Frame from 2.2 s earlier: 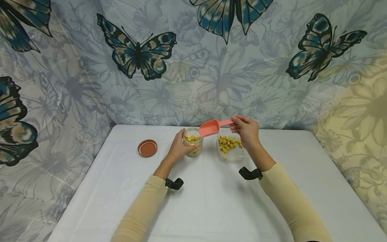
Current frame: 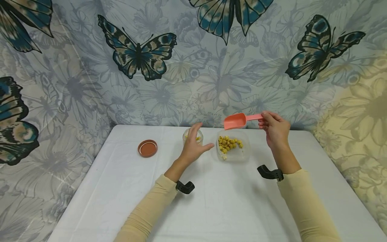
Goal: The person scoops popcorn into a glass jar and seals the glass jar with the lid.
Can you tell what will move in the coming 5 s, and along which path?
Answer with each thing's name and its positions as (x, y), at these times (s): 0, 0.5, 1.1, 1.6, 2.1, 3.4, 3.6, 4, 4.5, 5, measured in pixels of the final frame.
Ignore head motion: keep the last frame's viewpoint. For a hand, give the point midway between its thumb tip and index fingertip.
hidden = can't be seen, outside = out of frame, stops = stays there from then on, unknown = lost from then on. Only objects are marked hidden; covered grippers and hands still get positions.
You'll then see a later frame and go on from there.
pink plastic scoop: (238, 120) (242, 125) (245, 130) (244, 135) (244, 139) (232, 144) (232, 145) (233, 143) (236, 141) (238, 143)
left hand: (213, 133) (217, 135) (225, 141) (227, 145) stops
right hand: (268, 111) (271, 114) (274, 120) (271, 126) (266, 127) (254, 136) (255, 137) (255, 137) (261, 137) (263, 139)

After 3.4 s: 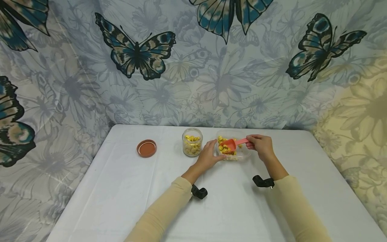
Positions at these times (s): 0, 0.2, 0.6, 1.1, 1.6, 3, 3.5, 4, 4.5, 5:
pink plastic scoop: (232, 145) (232, 145) (233, 143) (236, 141) (238, 143) (239, 142) (239, 141) (238, 139) (237, 138) (233, 135)
scoopful of yellow popcorn: (225, 149) (225, 149) (225, 146) (228, 142) (230, 145) (230, 143) (231, 142) (230, 141) (229, 139) (225, 137)
left hand: (227, 147) (227, 147) (227, 147) (227, 147) (227, 147) (227, 147) (228, 145) (228, 142) (226, 138) (222, 135)
right hand: (254, 136) (255, 137) (254, 137) (261, 137) (263, 139) (265, 138) (265, 136) (265, 134) (264, 132) (259, 129)

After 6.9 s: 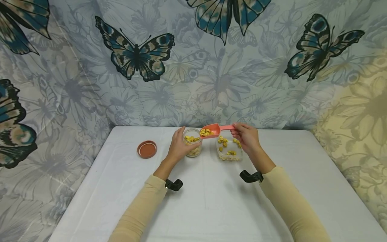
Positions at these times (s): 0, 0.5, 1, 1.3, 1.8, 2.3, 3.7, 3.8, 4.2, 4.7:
pink plastic scoop: (213, 130) (211, 130) (208, 130) (207, 128) (207, 124) (207, 126) (209, 127) (209, 128) (211, 128) (220, 128)
scoopful of yellow popcorn: (206, 132) (204, 132) (201, 132) (202, 131) (192, 138) (192, 138) hidden hidden hidden hidden
right hand: (239, 123) (237, 123) (233, 122) (229, 116) (222, 110) (227, 113) (234, 117) (233, 117) (236, 119) (248, 121)

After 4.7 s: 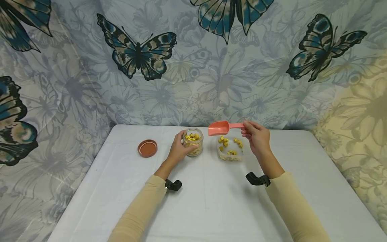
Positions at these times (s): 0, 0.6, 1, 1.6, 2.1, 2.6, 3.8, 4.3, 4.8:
pink plastic scoop: (221, 128) (232, 133) (235, 139) (233, 144) stops
right hand: (249, 121) (260, 128) (263, 134) (260, 140) (260, 141) (263, 140) (258, 127) (239, 128) (222, 133)

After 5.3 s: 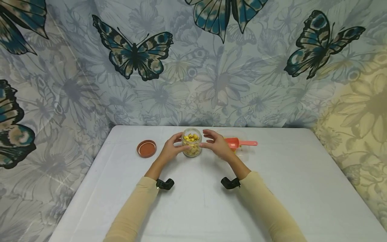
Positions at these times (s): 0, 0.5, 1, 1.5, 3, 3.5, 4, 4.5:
round brown jar lid: (146, 149) (146, 149) (146, 149) (146, 149) (149, 147) (148, 148) (152, 145) (161, 143)
left hand: (192, 139) (192, 139) (190, 140) (190, 140) (154, 144) (152, 148) (156, 145) (166, 143)
right hand: (206, 137) (199, 141) stops

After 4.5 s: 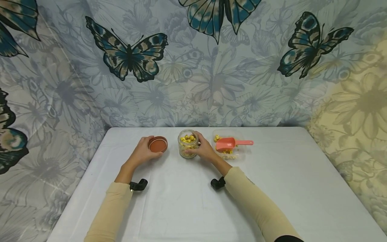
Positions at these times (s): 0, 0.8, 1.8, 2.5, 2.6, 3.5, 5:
round brown jar lid: (158, 145) (167, 140) (181, 130) (190, 135) stops
left hand: (163, 144) (173, 139) (189, 129) (199, 134) (197, 135) (198, 134) (194, 137)

